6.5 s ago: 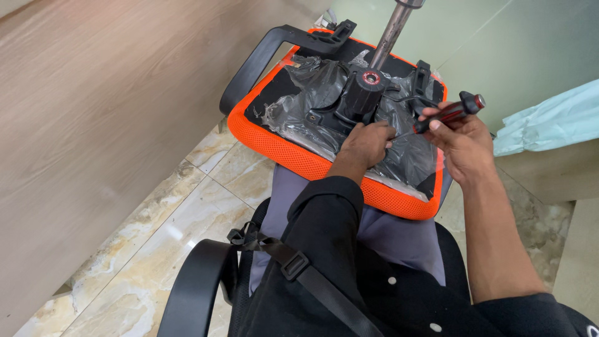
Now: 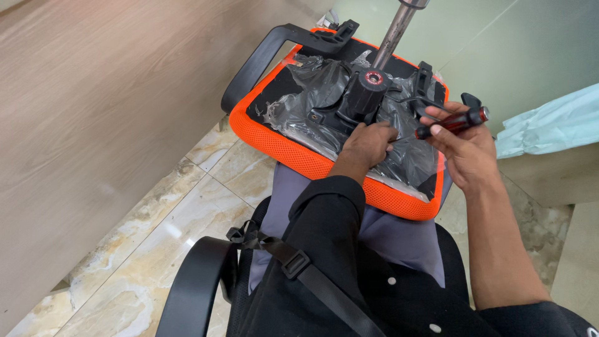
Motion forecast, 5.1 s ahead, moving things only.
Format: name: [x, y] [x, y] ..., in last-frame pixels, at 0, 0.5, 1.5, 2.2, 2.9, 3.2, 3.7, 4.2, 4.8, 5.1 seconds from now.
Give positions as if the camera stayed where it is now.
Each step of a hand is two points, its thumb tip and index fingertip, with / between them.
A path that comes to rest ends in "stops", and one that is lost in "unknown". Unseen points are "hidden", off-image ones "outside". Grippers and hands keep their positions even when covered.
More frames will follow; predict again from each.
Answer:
right hand: [433, 125]/[445, 113] [430, 125]/[436, 118] [439, 120]/[446, 119] [437, 126]/[445, 112] [413, 122]/[420, 120] [419, 130]/[429, 117] [417, 129]/[427, 115] [420, 127]/[430, 115] [415, 123]/[422, 119] [419, 127]/[428, 113]

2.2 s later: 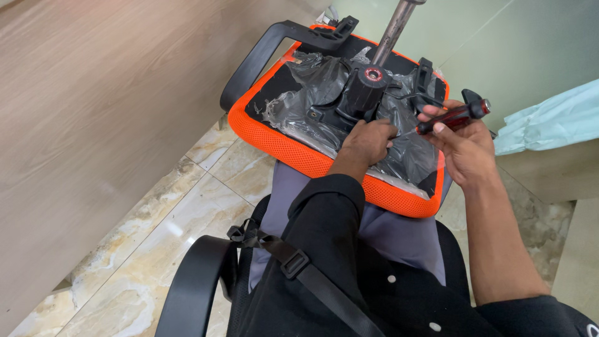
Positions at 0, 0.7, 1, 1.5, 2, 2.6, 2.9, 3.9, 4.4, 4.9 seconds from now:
right hand: [437, 124]/[445, 110] [414, 120]/[420, 118] [419, 128]/[430, 115] [418, 127]/[427, 112] [420, 125]/[431, 113] [415, 121]/[423, 117] [420, 125]/[428, 111] [415, 125]/[425, 117] [416, 125]/[426, 116] [421, 127]/[429, 113]

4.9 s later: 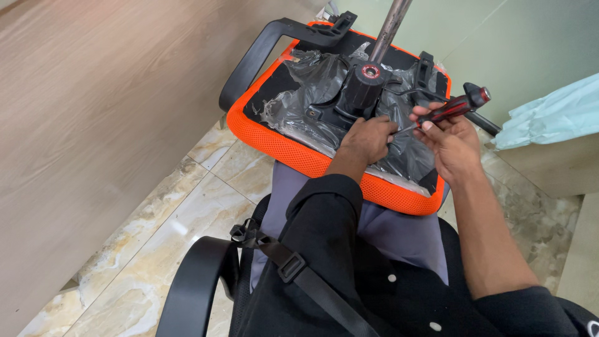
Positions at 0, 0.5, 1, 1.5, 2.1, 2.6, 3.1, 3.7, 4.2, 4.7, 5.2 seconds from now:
right hand: [424, 123]/[432, 109] [428, 127]/[435, 113] [422, 124]/[434, 110] [428, 120]/[441, 105] [432, 119]/[443, 109] [437, 120]/[447, 105] [435, 120]/[445, 103] [431, 116]/[446, 101] [428, 120]/[441, 106] stops

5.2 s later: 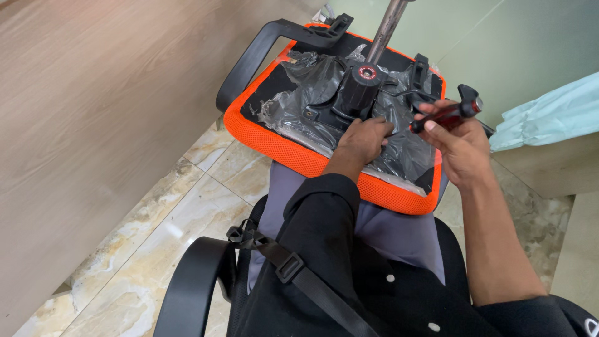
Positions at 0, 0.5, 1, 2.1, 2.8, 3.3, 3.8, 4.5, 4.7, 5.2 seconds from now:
red and black screwdriver: [440, 118] [442, 123] [448, 128] [447, 128] [439, 115] [443, 121] stops
right hand: [426, 122]/[436, 111] [428, 121]/[438, 109] [436, 121]/[441, 116] [423, 126]/[430, 118] [429, 127]/[447, 104] [431, 125]/[445, 110] [428, 127]/[439, 111] [431, 120]/[442, 103] [426, 118]/[433, 119] [423, 129]/[428, 116]

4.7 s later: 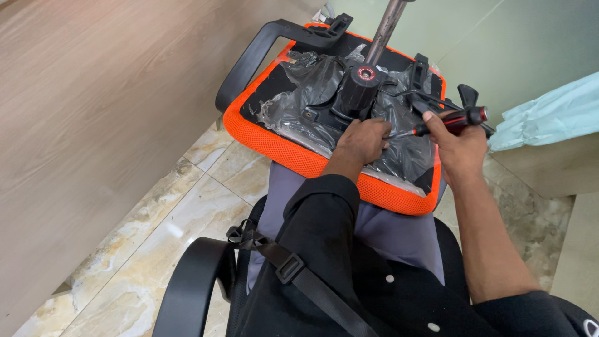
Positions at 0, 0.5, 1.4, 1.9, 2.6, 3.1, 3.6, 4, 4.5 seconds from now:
red and black screwdriver: [444, 124] [441, 121] [443, 114] [442, 112] [445, 118] [443, 122] [441, 116] [442, 114] [443, 111]
right hand: [427, 118]/[434, 118] [424, 129]/[429, 116] [423, 121]/[433, 112] [422, 120]/[431, 111] [421, 123]/[431, 116] [421, 127]/[431, 117] [419, 120]/[428, 114] [427, 119]/[435, 102] [429, 115]/[439, 102]

